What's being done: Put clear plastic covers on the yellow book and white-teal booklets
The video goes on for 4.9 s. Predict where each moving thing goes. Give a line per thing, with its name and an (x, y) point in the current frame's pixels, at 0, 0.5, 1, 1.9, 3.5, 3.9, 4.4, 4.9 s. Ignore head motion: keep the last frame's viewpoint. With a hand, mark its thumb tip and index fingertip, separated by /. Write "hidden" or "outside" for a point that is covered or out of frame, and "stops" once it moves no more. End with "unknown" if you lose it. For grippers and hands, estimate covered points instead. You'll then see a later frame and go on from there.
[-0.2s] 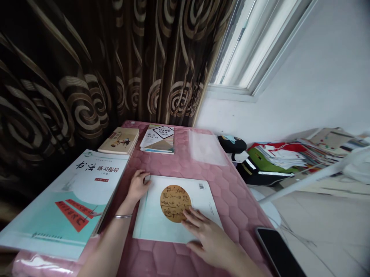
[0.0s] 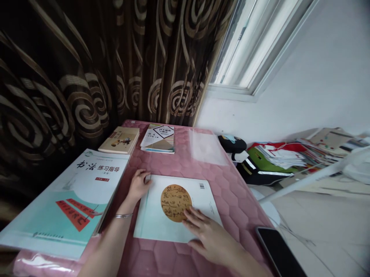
white-teal booklet with gold circle: (177, 208) (176, 208) (178, 209) (180, 202) (180, 201) (180, 206) stops
clear plastic book cover: (176, 166) (176, 166) (176, 166) (176, 166) (180, 159) (174, 165) (169, 165) (169, 165)
left hand: (149, 180)/(150, 174) (152, 189)/(156, 180) (149, 240)/(165, 221) (150, 176)/(147, 177) (148, 161)/(148, 157) (148, 172)/(144, 163) stops
right hand: (191, 243)/(181, 221) (193, 246)/(181, 223) (194, 247)/(182, 223) (196, 177)/(200, 182) (161, 187)/(162, 174) (157, 194)/(158, 181) (154, 195)/(156, 184) (155, 193)/(156, 181)

